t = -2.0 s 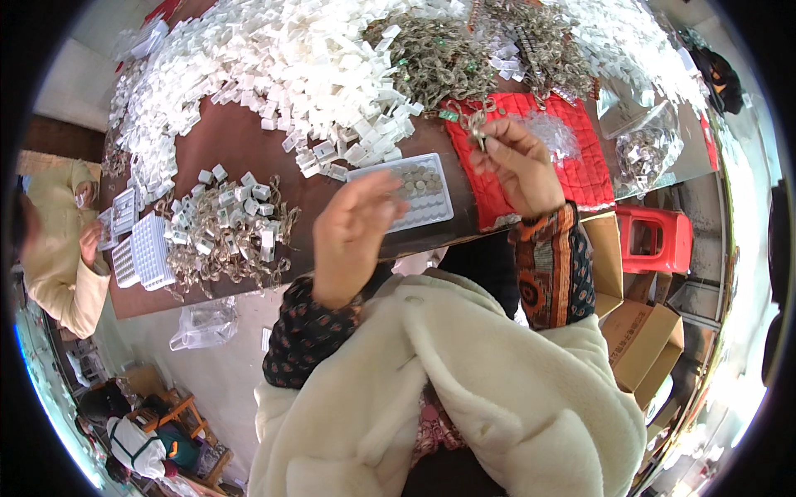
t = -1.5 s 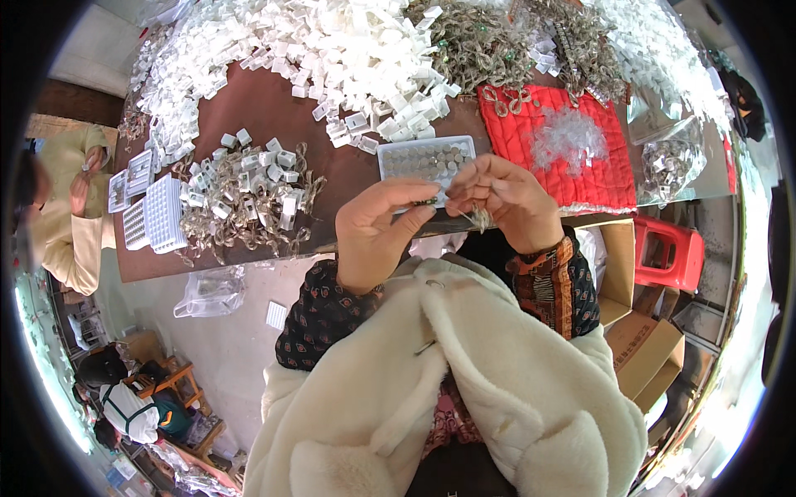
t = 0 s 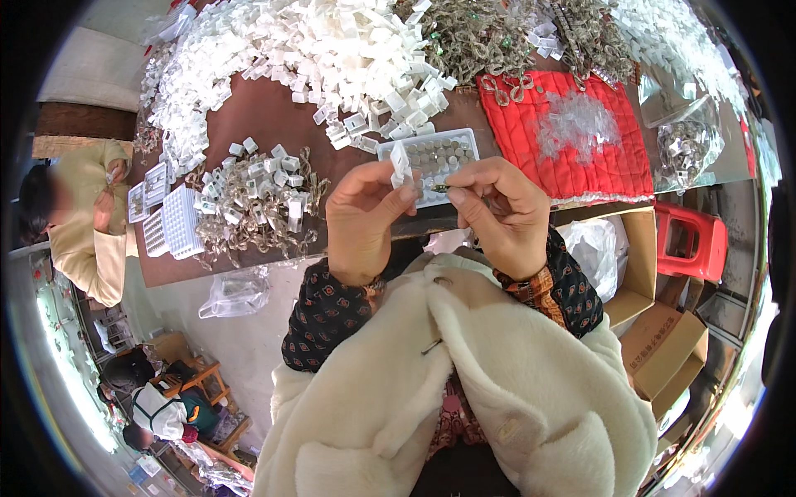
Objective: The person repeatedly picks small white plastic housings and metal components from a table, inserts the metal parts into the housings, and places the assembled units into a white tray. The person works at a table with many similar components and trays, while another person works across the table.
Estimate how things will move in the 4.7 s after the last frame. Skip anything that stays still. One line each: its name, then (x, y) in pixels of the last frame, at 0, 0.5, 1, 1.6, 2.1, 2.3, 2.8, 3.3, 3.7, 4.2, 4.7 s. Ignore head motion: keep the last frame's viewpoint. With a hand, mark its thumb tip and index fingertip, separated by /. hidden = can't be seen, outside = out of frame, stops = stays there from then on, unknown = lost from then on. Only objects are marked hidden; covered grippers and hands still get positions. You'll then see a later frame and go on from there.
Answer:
white plastic battery housing: (402, 168) (386, 198) (378, 190) (375, 193) (350, 200) (363, 202) (376, 204) (384, 201) (397, 205) (374, 203) (389, 198)
coiled wire LED string: (443, 189) (410, 207) (400, 210) (402, 227) (387, 253) (393, 256) (399, 258) (405, 260) (401, 270) (394, 261) (408, 262)
left hand: (409, 192)/(397, 164) (405, 218)/(391, 200) (397, 222)/(375, 209) (375, 222)/(365, 206) (349, 223)/(342, 208) (360, 224)/(358, 211) (369, 224)/(367, 210) (382, 230)/(377, 214) (387, 233)/(386, 216) (363, 221)/(365, 209) (380, 221)/(381, 208)
right hand: (456, 192)/(452, 181) (426, 205)/(421, 196) (416, 224)/(406, 209) (405, 220)/(416, 201) (488, 168)/(483, 157) (456, 189)/(448, 178) (431, 198)/(421, 189) (408, 223)/(397, 215) (410, 227)/(396, 219) (424, 196)/(408, 187) (407, 211)/(402, 202)

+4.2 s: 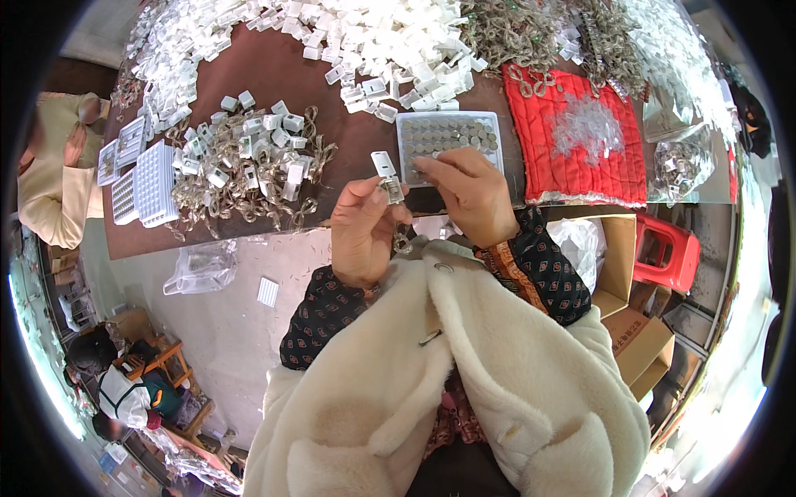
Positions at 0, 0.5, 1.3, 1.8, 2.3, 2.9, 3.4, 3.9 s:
white plastic battery housing: (387, 175) (408, 171) (423, 189) (409, 197) (427, 192) (438, 199) (424, 196) (424, 197)
coiled wire LED string: (403, 241) (422, 243) (420, 254) (427, 258) (446, 245) (452, 248) (436, 249) (439, 247)
left hand: (373, 194)/(375, 182) (395, 195)/(398, 181) (398, 198)/(409, 192) (386, 191)/(408, 180) (409, 195)/(416, 186) (413, 203)/(425, 185) (404, 199)/(412, 187) (402, 200)/(408, 186)
right hand: (439, 175)/(425, 163) (429, 187)/(428, 176) (427, 182)/(426, 164) (432, 214)/(427, 195) (540, 156)/(537, 136) (457, 192)/(457, 186) (442, 192)/(441, 186) (439, 192)/(436, 183)

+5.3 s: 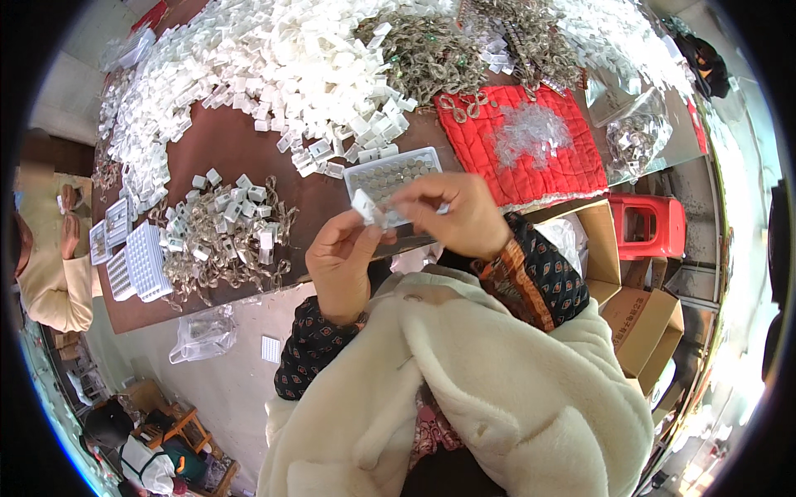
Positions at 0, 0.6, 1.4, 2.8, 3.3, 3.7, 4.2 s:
white plastic battery housing: (368, 209) (357, 224) (378, 214) (351, 221) (346, 216) stops
coiled wire LED string: (456, 108) (430, 112) (414, 173) (375, 246) (377, 244) (387, 237) (367, 228)
left hand: (369, 231)/(368, 211) (360, 242)/(355, 227) (378, 237)/(376, 213) (366, 250)/(347, 234) (352, 241)/(336, 228) (352, 240)/(335, 230) (338, 236)/(334, 228)
right hand: (409, 200)/(404, 190) (444, 111)/(442, 103) (440, 169)/(430, 157) (394, 249)/(375, 235) (381, 245)/(368, 218) (388, 237)/(380, 209) (368, 248)/(364, 212)

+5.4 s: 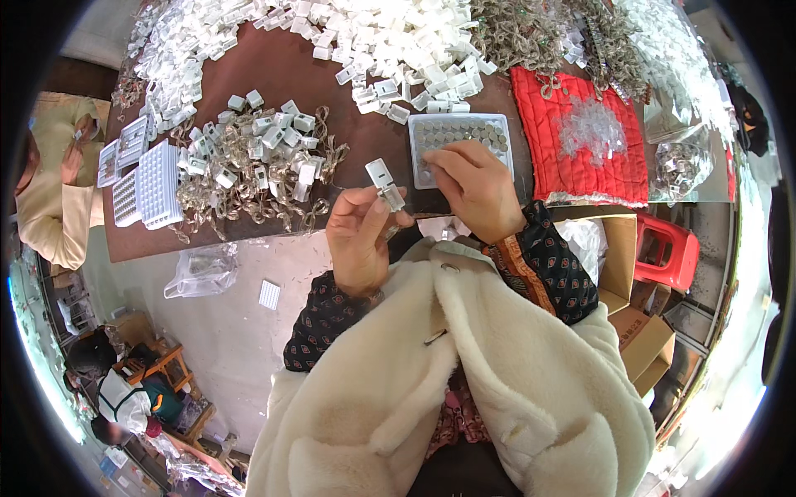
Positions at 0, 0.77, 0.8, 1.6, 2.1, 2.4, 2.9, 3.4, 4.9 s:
white plastic battery housing: (384, 184) (401, 174) (403, 174) (399, 177) (410, 176) (408, 165) (427, 192) (425, 194) (435, 194)
coiled wire LED string: (389, 230) hidden hidden (397, 229) (403, 235) (402, 228) (409, 234) (407, 233) (432, 231)
left hand: (375, 203)/(376, 192) (392, 200)/(392, 187) (393, 200)/(393, 187) (387, 195)/(390, 185) (397, 198)/(400, 187) (393, 187)/(401, 175) (404, 192)/(417, 185) (397, 196)/(407, 177) (418, 193)/(424, 193)
right hand: (441, 171)/(431, 155) (430, 197)/(416, 182) (431, 196)/(416, 180) (447, 170)/(435, 153) (434, 191)/(429, 183) (430, 210)/(424, 182) (449, 180)/(441, 170) (442, 210)/(438, 192) (562, 171)/(564, 163)

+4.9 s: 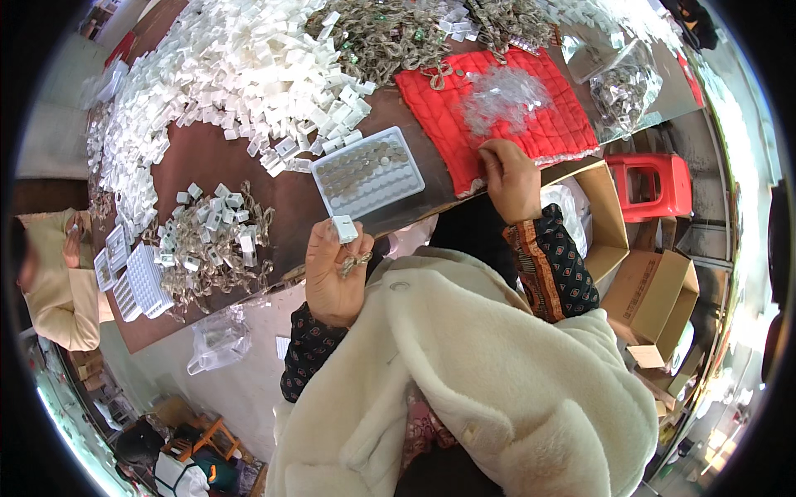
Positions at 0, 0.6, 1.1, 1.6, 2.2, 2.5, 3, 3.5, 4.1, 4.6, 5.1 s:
white plastic battery housing: hidden hidden hidden hidden (318, 204) (323, 209) (328, 208) (330, 224) (309, 229) (323, 230) (318, 235)
coiled wire LED string: hidden hidden hidden hidden hidden hidden (464, 79) (373, 170) (341, 206) (386, 209) (366, 219)
left hand: (328, 233)/(335, 231) (329, 237)/(338, 227) (326, 241)/(320, 229) (221, 230)/(201, 221) (326, 213)/(326, 198) (331, 221)/(327, 212) (335, 222)/(330, 215) (336, 244)/(340, 210) (317, 250)/(316, 216) (337, 252)/(326, 223) (334, 254)/(319, 222)
right hand: (484, 153)/(483, 145) (359, 227)/(354, 221) (360, 205)/(353, 195) (355, 128)/(370, 111) (404, 123)/(396, 106) (431, 74)/(437, 65) (471, 42)/(469, 33) (391, 179)/(386, 158) (357, 218)/(351, 206) (371, 219)/(348, 211) (362, 220)/(339, 204)

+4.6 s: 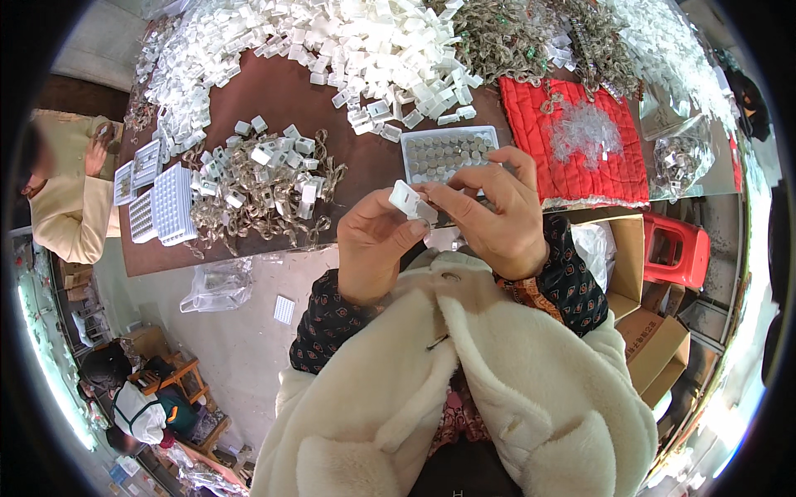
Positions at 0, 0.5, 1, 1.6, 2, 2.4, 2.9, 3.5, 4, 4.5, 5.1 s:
white plastic battery housing: (412, 203) (405, 206) (395, 206) (401, 201) (405, 204) (394, 187) (401, 194) (392, 189) (383, 194) (397, 188) (408, 189)
coiled wire LED string: (479, 201) (461, 204) (435, 201) (470, 222) (468, 220) (458, 219) (466, 210) (424, 224) (410, 234) (422, 227) (421, 232)
left hand: (419, 229)/(416, 196) (417, 229)/(410, 193) (409, 226)/(398, 195) (412, 225)/(406, 205) (414, 230)/(399, 217) (407, 220)/(392, 203) (406, 220)/(389, 205) (388, 213)/(384, 200) (375, 214)/(376, 200) (389, 210)/(388, 194) (398, 216)/(398, 199)
right hand: (457, 206)/(445, 191) (450, 204)/(446, 182) (440, 206)/(443, 188) (443, 220)/(436, 206) (438, 228)/(433, 212) (429, 221)/(423, 201) (439, 214)/(450, 203) (433, 227)/(424, 206) (445, 173)/(435, 162) (436, 186)/(429, 176) (425, 210)/(414, 200)

